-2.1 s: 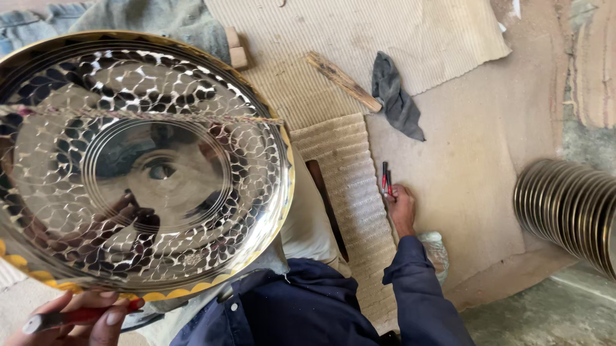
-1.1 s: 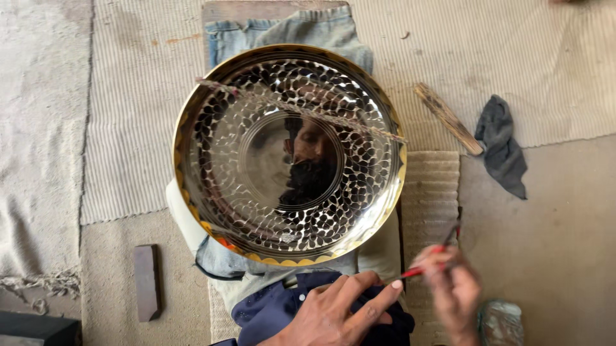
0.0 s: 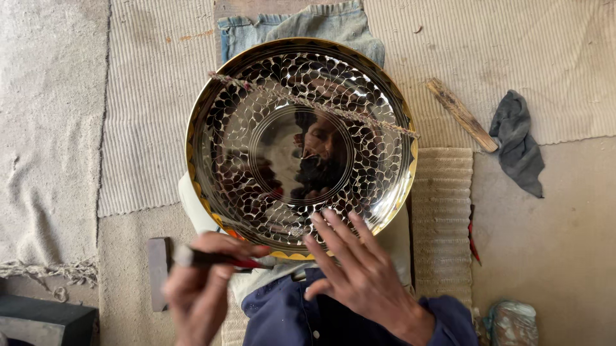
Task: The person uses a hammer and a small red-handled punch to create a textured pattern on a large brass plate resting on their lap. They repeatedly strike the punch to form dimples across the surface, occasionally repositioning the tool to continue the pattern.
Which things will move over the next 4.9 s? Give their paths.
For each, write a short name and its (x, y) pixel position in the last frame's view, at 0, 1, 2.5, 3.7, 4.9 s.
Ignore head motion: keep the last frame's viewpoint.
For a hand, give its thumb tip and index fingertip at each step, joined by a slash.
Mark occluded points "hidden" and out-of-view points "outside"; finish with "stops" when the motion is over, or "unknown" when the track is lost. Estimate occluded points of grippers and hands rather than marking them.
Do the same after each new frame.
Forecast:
red-handled metal punch: (221, 259) (283, 188) (320, 231) (321, 226) (322, 224)
dark wooden mallet: (410, 235) (410, 235) (431, 272) (401, 260) (416, 231)
left hand: (229, 258)/(241, 246) (287, 211)/(289, 185) (303, 238)/(338, 224) (309, 238)/(338, 216) (311, 237)/(339, 214)
right hand: (307, 296)/(313, 240) (387, 276)/(384, 277) (393, 298)/(431, 273) (394, 280)/(427, 263) (395, 266)/(417, 230)

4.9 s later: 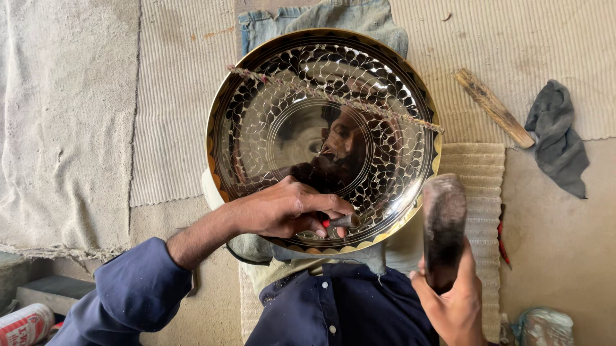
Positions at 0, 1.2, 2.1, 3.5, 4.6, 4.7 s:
red-handled metal punch: (338, 222) (313, 192) (317, 198) (325, 200) (322, 198) (321, 195)
dark wooden mallet: (444, 234) (468, 261) (399, 187) (397, 190) (404, 184) (411, 203)
left hand: (327, 235)/(355, 212) (319, 207)/(322, 178) (319, 212)/(326, 187) (323, 212)/(330, 186) (321, 213)/(326, 187) (321, 207)/(322, 183)
right hand: (420, 269)/(444, 232) (420, 266)/(447, 242) (428, 233)/(445, 178) (440, 223)/(424, 169) (441, 215)/(423, 173) (446, 217)/(415, 178)

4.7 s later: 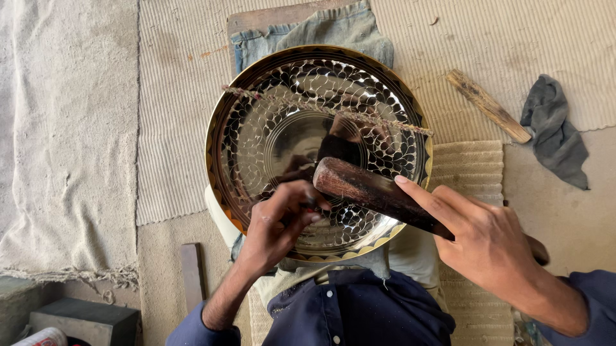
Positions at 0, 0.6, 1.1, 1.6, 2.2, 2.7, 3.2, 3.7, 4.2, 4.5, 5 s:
red-handled metal punch: (314, 203) (311, 200) (311, 201) (310, 206) (318, 201) (312, 209) (345, 218) (343, 230) stops
dark wooden mallet: (404, 205) (396, 188) (389, 177) (408, 203) (389, 188) (417, 209) (505, 255) (502, 303) (408, 251) (438, 252) (429, 257)
left hand: (315, 215)/(314, 192) (317, 213)/(316, 191) (316, 212)/(316, 192) (317, 213)/(320, 188) (320, 213)/(322, 189) (317, 212)/(320, 189) (336, 230)/(362, 208) (331, 235)/(365, 226) (329, 234)/(366, 227) stops
right hand: (440, 217)/(404, 180) (419, 220)/(427, 177) (424, 208)/(411, 164) (425, 210)/(409, 166) (426, 209)/(410, 167) (436, 220)/(416, 176) (429, 260)/(462, 241) (429, 277)/(446, 272) (421, 268)/(448, 255) (425, 266)/(441, 245) (437, 268)/(458, 245)

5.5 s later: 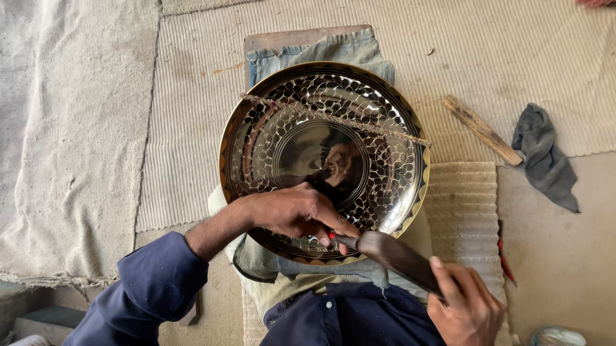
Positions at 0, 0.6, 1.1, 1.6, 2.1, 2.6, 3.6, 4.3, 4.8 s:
red-handled metal punch: (342, 238) (344, 228) (341, 238) (346, 233) (346, 234) (345, 235) (329, 218) (326, 226) (326, 224)
dark wooden mallet: (407, 263) (412, 266) (397, 260) (422, 262) (437, 254) (407, 258) (446, 285) (400, 241) (401, 238)
left hand: (327, 242)/(360, 236) (330, 237)/(362, 222) (328, 242)/(362, 233) (334, 244)/(364, 225) (336, 243)/(362, 226) (335, 243)/(363, 229) (327, 231)/(340, 207) (323, 241)/(336, 213) (323, 238)/(334, 211)
right hand: (439, 281)/(448, 257) (417, 282)/(438, 259) (416, 279)/(428, 265) (423, 283)/(431, 255) (427, 279)/(449, 239) (429, 279)/(448, 241) (404, 273)/(425, 264) (421, 272)/(429, 229) (424, 263)/(424, 207)

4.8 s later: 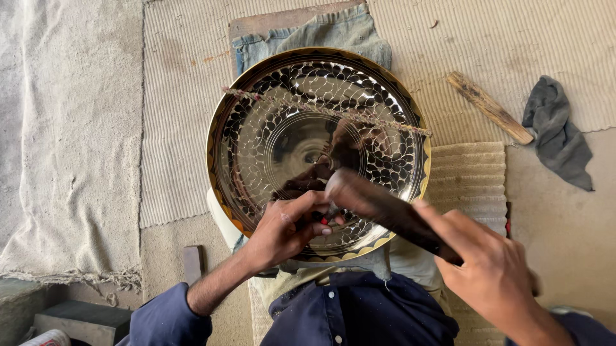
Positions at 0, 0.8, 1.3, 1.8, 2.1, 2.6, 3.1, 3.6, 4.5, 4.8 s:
red-handled metal punch: (329, 214) (332, 217) (331, 218) (318, 208) (325, 211) (323, 207) (322, 212) (325, 205) (328, 207) (331, 204)
dark wooden mallet: (409, 225) (405, 221) (414, 232) (403, 218) (421, 202) (410, 199) (427, 208) (406, 178) (413, 199) (406, 182)
left hand: (327, 229)/(337, 201) (325, 231)/(339, 200) (328, 232)/(339, 202) (325, 222)/(325, 193) (326, 225)/(327, 199) (325, 220)/(325, 195) (326, 219)/(328, 193) stops
right hand: (435, 249)/(434, 192) (433, 252)/(433, 197) (438, 251)/(428, 198) (433, 246)/(428, 197) (465, 224)/(447, 180) (439, 220)/(427, 173) (433, 218)/(413, 167) (431, 218)/(420, 168) (445, 218)/(423, 170) (459, 219)/(419, 179)

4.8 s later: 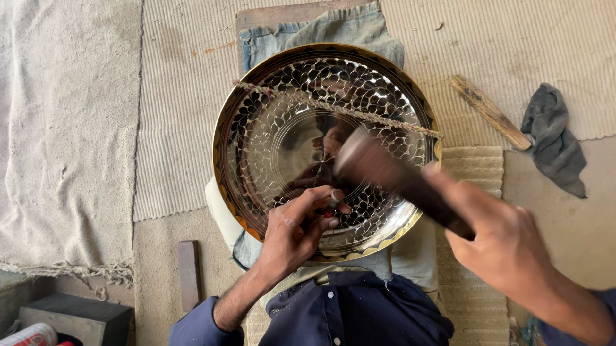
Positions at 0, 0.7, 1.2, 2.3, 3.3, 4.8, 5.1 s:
red-handled metal punch: (333, 204) (367, 235) (366, 249) (365, 250) (369, 246) (353, 231) (356, 232)
dark wooden mallet: (407, 185) (531, 271) (492, 344) (420, 278) (434, 269) (410, 248) (467, 258)
left hand: (330, 220)/(333, 196) (355, 238)/(387, 232) (348, 247)/(382, 248) (351, 248)/(383, 254) (352, 245)/(388, 248) (339, 233)/(374, 225) (338, 233)/(374, 227)
right hand: (457, 223)/(420, 182) (453, 277)/(491, 270) (441, 288)/(457, 294) (441, 284)/(449, 281) (456, 282)/(467, 271) (434, 269)/(459, 256) (440, 269)/(465, 255)

